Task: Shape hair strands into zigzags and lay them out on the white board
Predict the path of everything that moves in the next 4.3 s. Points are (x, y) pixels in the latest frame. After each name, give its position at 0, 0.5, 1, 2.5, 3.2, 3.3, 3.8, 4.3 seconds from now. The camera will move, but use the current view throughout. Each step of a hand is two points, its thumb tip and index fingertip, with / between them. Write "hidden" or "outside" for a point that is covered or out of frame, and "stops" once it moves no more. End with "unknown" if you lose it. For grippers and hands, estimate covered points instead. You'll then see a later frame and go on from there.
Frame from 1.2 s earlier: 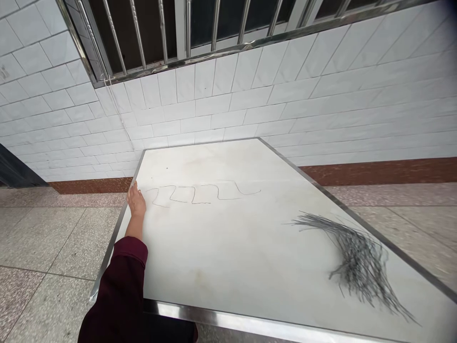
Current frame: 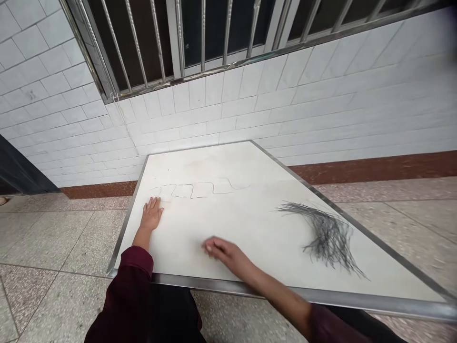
left hand: (162, 208)/(160, 199) (156, 206)/(153, 195) (156, 198)/(150, 192) (157, 195)/(157, 186) (157, 192)/(157, 187) (154, 192)/(153, 187) (156, 214)/(153, 205) (167, 233)/(165, 225)
right hand: (206, 245)/(204, 251) (163, 201)/(162, 202) (164, 201)/(165, 202) (171, 200)/(167, 202) (169, 197)/(165, 198) (169, 198)/(165, 199) (187, 242)/(181, 241) (313, 247)/(302, 243)

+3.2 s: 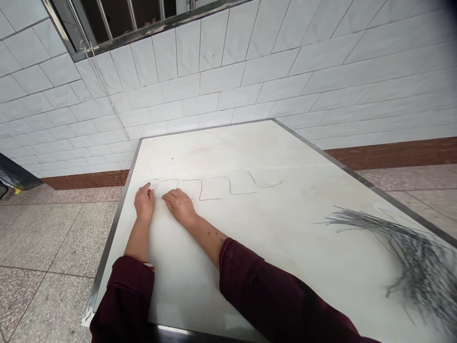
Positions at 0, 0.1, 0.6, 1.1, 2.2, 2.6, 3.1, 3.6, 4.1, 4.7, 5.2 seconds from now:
thin dark zigzag strand: hidden hidden hidden hidden hidden hidden hidden outside (435, 227) outside outside
left hand: (151, 191)/(151, 183) (147, 191)/(146, 183) (150, 224)/(145, 210) (166, 256)/(163, 240) (161, 252)/(161, 240) (161, 252)/(161, 241) (161, 253)/(162, 241) (161, 252)/(161, 241) (160, 253)/(161, 241) (161, 254)/(163, 243) outside/(364, 324)
right hand: (167, 198)/(163, 199) (167, 200)/(162, 200) (196, 271)/(188, 271) (434, 310)/(403, 295) (414, 236)/(412, 234) (425, 239)/(419, 242) (445, 244)/(440, 246) outside outside outside outside

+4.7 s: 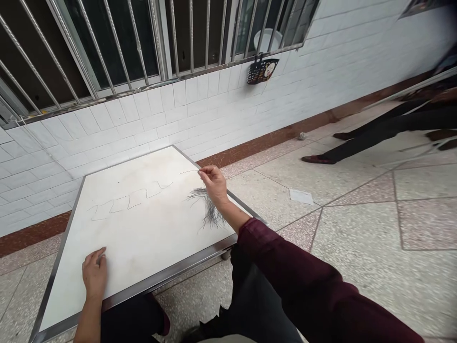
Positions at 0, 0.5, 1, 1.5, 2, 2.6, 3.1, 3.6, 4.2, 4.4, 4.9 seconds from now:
thin dark zigzag strand: (193, 171) (157, 233) (156, 256) (156, 266) (154, 260) (153, 272) (141, 276) (134, 261) (135, 262) (137, 262) (150, 263)
left hand: (101, 255)/(105, 248) (151, 238)/(150, 225) (153, 259)/(154, 242) (147, 261)/(147, 247) (141, 264)/(139, 248) (150, 265)/(140, 249) (140, 264)/(133, 252) (140, 268)/(138, 256) (145, 272)/(144, 260) (146, 273)/(147, 260) (158, 275)/(157, 261)
right hand: (200, 172)/(201, 171) (163, 233)/(162, 234) (162, 253)/(159, 254) (159, 268)/(158, 261) (161, 271)/(161, 268) (159, 278)/(156, 274) (158, 284)/(154, 284) (155, 292)/(154, 286) (159, 299)/(151, 295) (160, 298)/(152, 297) (165, 300)/(158, 303)

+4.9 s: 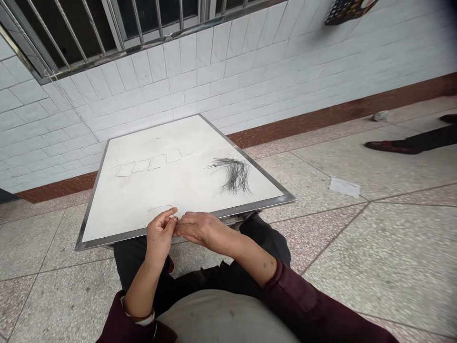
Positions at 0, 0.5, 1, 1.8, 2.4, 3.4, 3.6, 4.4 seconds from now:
thin dark zigzag strand: (171, 207) (168, 203) (156, 201) (165, 203) (168, 204) (165, 203) (165, 203) (168, 206)
left hand: (177, 216)/(176, 208) (176, 215)/(173, 205) (166, 212)/(162, 203) (180, 218)/(174, 204) (182, 219)/(176, 205) (179, 220)/(174, 206) (181, 220)/(177, 208) (185, 223)/(180, 209)
right hand: (182, 233)/(176, 235) (181, 227)/(179, 228) (190, 213)/(193, 202) (189, 217)/(187, 217) (194, 213)/(192, 219) (192, 222)/(191, 222) (190, 224)/(189, 220) (192, 222)/(194, 223)

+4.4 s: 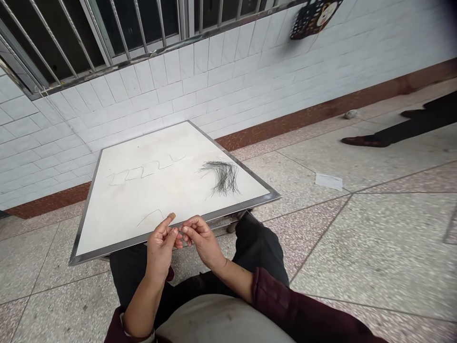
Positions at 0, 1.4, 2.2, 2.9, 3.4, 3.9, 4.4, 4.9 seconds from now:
thin dark zigzag strand: (160, 212) (152, 211) (160, 206) (181, 157) (185, 148) (187, 153) stops
left hand: (177, 227)/(172, 214) (165, 227)/(161, 215) (164, 226)/(165, 215) (129, 217)/(130, 212) (134, 219)/(135, 215) stops
right hand: (183, 226)/(186, 226) (173, 234)/(169, 234) (171, 229)/(166, 231) (192, 155)/(189, 156) (190, 146)/(186, 148) (192, 153)/(187, 154) (163, 183)/(157, 183) (161, 221)/(155, 222)

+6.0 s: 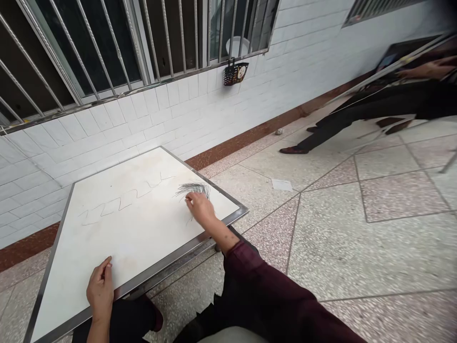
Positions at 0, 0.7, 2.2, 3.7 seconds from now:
thin dark strand: (187, 200) (208, 219) (167, 260) (168, 262)
left hand: (107, 264)/(110, 257) (108, 264)/(110, 258) (164, 257)/(164, 241) (164, 260)/(164, 242)
right hand: (187, 201)/(185, 201) (210, 220)/(210, 222) (174, 260)/(169, 258) (173, 257)/(173, 261)

